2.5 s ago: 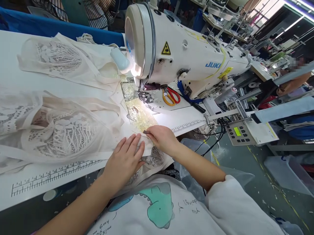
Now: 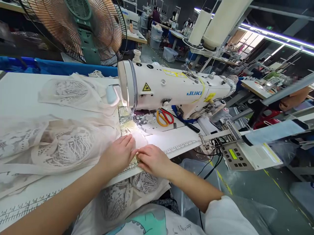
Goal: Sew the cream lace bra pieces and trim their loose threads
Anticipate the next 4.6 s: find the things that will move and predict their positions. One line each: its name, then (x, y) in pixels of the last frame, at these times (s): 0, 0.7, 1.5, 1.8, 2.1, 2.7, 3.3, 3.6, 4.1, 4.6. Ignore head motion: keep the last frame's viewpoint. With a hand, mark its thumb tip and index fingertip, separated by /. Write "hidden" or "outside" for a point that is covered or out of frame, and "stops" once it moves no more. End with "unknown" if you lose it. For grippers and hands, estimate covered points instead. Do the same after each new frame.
cream lace bra: (69, 145) (67, 143) (63, 141) (65, 139) (63, 143) (63, 140) (63, 139) (60, 138) (63, 136) (66, 135)
left hand: (137, 148)/(135, 141) (130, 137)/(129, 139) (124, 138)/(120, 141) (131, 137)/(133, 131) (134, 136)/(133, 128) (133, 132)/(131, 128) (132, 133)/(132, 129) (133, 133)/(133, 128) (131, 131)/(132, 128) (128, 140)/(137, 137)
right hand: (136, 167)/(136, 161) (132, 150)/(130, 144) (130, 141)/(130, 133) (133, 141)/(131, 134) (140, 148)/(138, 146) (134, 153)/(131, 147) (134, 153)/(131, 147) (134, 153)/(130, 147) (134, 153)/(130, 145) (137, 150)/(133, 146)

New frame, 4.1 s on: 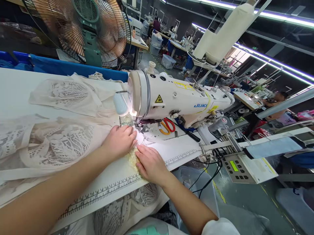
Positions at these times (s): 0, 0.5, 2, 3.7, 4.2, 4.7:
cream lace bra: (61, 145) (65, 145) (70, 127) (78, 132) (74, 132) (65, 129)
left hand: (135, 140)/(135, 136) (130, 150)/(139, 146) (130, 132)/(134, 132) (119, 131)/(126, 131) (120, 129)/(129, 124) (120, 126)/(126, 124)
right hand: (137, 164)/(134, 155) (142, 161)/(137, 157) (144, 157)/(140, 156) unknown

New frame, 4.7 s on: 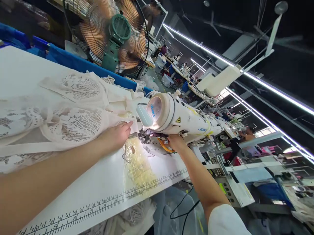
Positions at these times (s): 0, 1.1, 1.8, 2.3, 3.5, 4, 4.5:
cream lace bra: (74, 124) (95, 203) (86, 195) (74, 196) hidden outside outside
scissors with red and yellow handles: (164, 142) (161, 232) (156, 229) (155, 231) outside (178, 211) (187, 219)
left hand: (128, 132)/(131, 130) outside outside (100, 228)/(99, 218) unknown
right hand: (162, 144)/(166, 142) outside outside outside/(146, 234) outside (162, 215)/(167, 209) (169, 221)/(173, 211)

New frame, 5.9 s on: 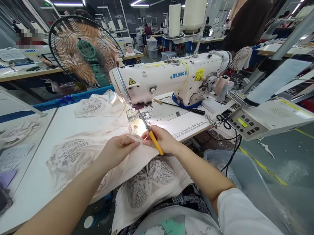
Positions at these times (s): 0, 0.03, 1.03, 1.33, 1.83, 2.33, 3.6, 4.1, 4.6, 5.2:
cream lace bra: (83, 166) (83, 167) (82, 167) (83, 167) (82, 169) (86, 165) (93, 165) (97, 165) (96, 166) (86, 167)
scissors with red and yellow handles: (151, 133) (150, 133) (146, 141) (145, 143) (149, 137) (151, 143) (153, 148) (162, 154) (158, 156) (159, 157)
left hand: (141, 143)/(140, 148) (141, 143)/(140, 148) (138, 147)/(137, 140) (135, 146)/(134, 145) (139, 149)/(135, 150) (126, 146)/(121, 146) unknown
right hand: (139, 145)/(147, 139) (139, 145)/(147, 139) (135, 148)/(144, 142) (136, 150)/(143, 144) (134, 149)/(142, 141) (139, 153)/(150, 144) (145, 155)/(153, 155) (144, 169)/(145, 156) (143, 160)/(145, 159) (142, 164)/(148, 159)

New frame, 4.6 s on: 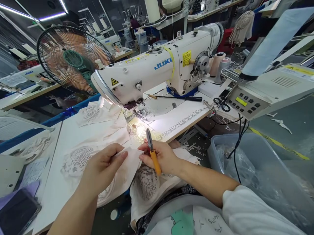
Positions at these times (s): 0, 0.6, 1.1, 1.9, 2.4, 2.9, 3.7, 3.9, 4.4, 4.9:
cream lace bra: (91, 171) (82, 173) (86, 171) (91, 161) (82, 167) (83, 170) (78, 165) (86, 163) (85, 162) (91, 160)
scissors with red and yellow handles: (153, 152) (155, 153) (155, 148) (156, 141) (153, 131) (146, 136) (148, 132) (163, 117) (157, 106) (157, 106)
left hand: (127, 153)/(125, 158) (128, 153)/(124, 150) (128, 150)/(125, 149) (136, 142)/(133, 144) (143, 137)/(145, 137) (130, 163)/(136, 153) (134, 151)/(139, 152) (144, 149)/(144, 138) (137, 149)/(139, 143) (142, 162)/(143, 149)
right hand: (136, 159)/(141, 157) (136, 162)/(144, 156) (135, 160)/(144, 152) (144, 148)/(150, 146) (149, 136)/(151, 136) (148, 141)/(147, 139) (150, 137)/(150, 134) (160, 122)/(161, 119) (162, 102)/(163, 102) (172, 106)/(175, 105)

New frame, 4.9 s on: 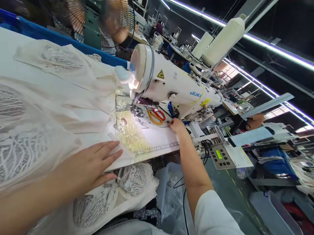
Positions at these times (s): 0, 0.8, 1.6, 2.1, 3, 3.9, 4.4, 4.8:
cream lace bra: (20, 137) outside outside outside outside outside outside (1, 147)
small flat gray metal tool: (170, 124) (118, 142) (121, 148) (115, 144) (123, 146) (130, 150) (125, 151) (138, 155)
right hand: (168, 125)/(170, 125) (118, 147)/(115, 143) (123, 151)/(122, 152) (119, 147)/(118, 148) (125, 150)/(121, 146) (134, 155)/(130, 154) (129, 155)/(126, 154) (140, 161)/(138, 159)

